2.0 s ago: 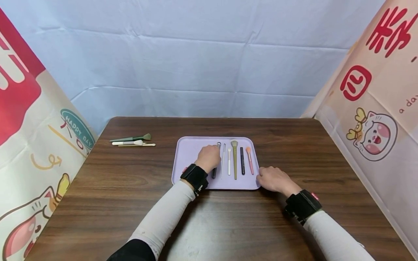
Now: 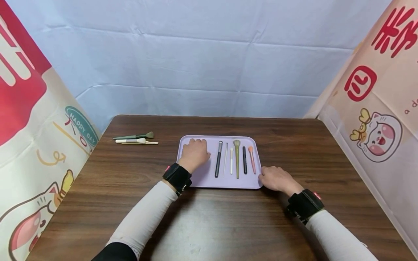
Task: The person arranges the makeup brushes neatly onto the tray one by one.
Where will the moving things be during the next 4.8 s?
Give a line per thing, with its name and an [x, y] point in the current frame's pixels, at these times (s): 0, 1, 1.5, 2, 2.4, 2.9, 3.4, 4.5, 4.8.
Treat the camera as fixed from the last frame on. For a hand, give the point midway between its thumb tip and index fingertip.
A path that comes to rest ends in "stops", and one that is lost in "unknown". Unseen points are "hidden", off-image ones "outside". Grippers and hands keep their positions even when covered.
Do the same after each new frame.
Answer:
left hand: [211, 150] [190, 147] [175, 148] [165, 149] [158, 150] [150, 149] stops

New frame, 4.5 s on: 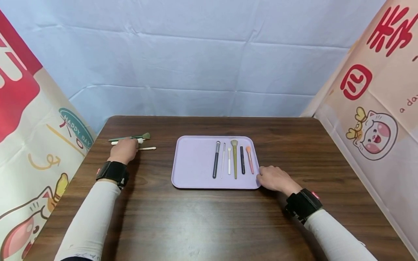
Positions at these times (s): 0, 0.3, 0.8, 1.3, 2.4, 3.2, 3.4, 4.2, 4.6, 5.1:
slim olive makeup brush with white tip: [139, 149] [139, 151] [141, 150] [147, 151] [161, 152] [171, 151] [174, 151] [183, 152] [187, 154] [193, 153]
left hand: [142, 149] [143, 152] [144, 152] [150, 154] [162, 155] [172, 156] [174, 155] [185, 155] [190, 155] [197, 155]

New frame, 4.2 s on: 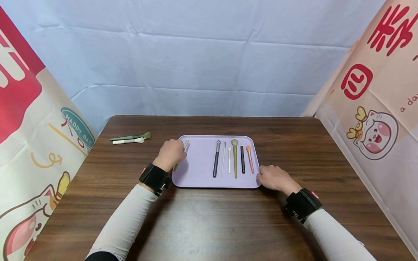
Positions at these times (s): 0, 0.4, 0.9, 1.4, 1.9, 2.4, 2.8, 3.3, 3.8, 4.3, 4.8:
slim olive makeup brush with white tip: [184, 152] [187, 153] [194, 152] [199, 153] [204, 154] [207, 156] [208, 157] stops
left hand: [186, 154] [190, 154] [197, 154] [203, 154] [208, 154] [211, 155] [212, 155] [213, 157] [213, 158] [214, 157] [210, 150]

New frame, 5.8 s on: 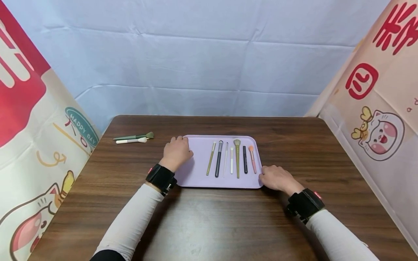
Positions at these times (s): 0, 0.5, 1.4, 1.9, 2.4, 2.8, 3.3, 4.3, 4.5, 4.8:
left hand: [193, 147] [182, 147] [166, 149] [157, 149] [149, 150] [144, 149] [140, 147] [138, 143] stops

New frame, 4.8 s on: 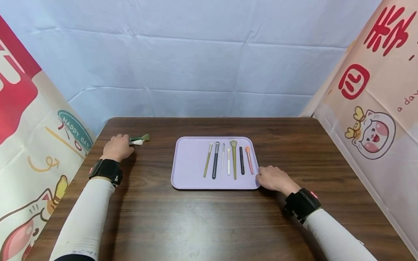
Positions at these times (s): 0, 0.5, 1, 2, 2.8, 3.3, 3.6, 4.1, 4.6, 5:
white fluffy makeup brush: [131, 143] [131, 143] [131, 143] [131, 145] [137, 146] [143, 146] [147, 147] [155, 149] [165, 151] [172, 151]
left hand: [135, 144] [134, 144] [133, 143] [135, 146] [141, 148] [147, 147] [150, 147] [159, 149] [168, 150] [176, 152]

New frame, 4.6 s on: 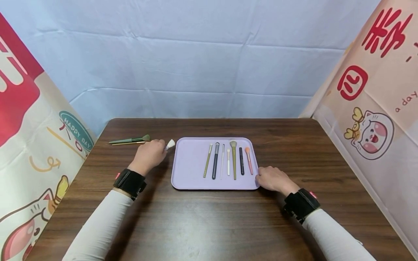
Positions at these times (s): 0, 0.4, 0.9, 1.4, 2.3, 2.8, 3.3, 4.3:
white fluffy makeup brush: [165, 151] [172, 151] [179, 153] [185, 153] [193, 156] [198, 156] [201, 157] [202, 158]
left hand: [168, 151] [176, 152] [183, 153] [190, 154] [198, 155] [203, 156] stops

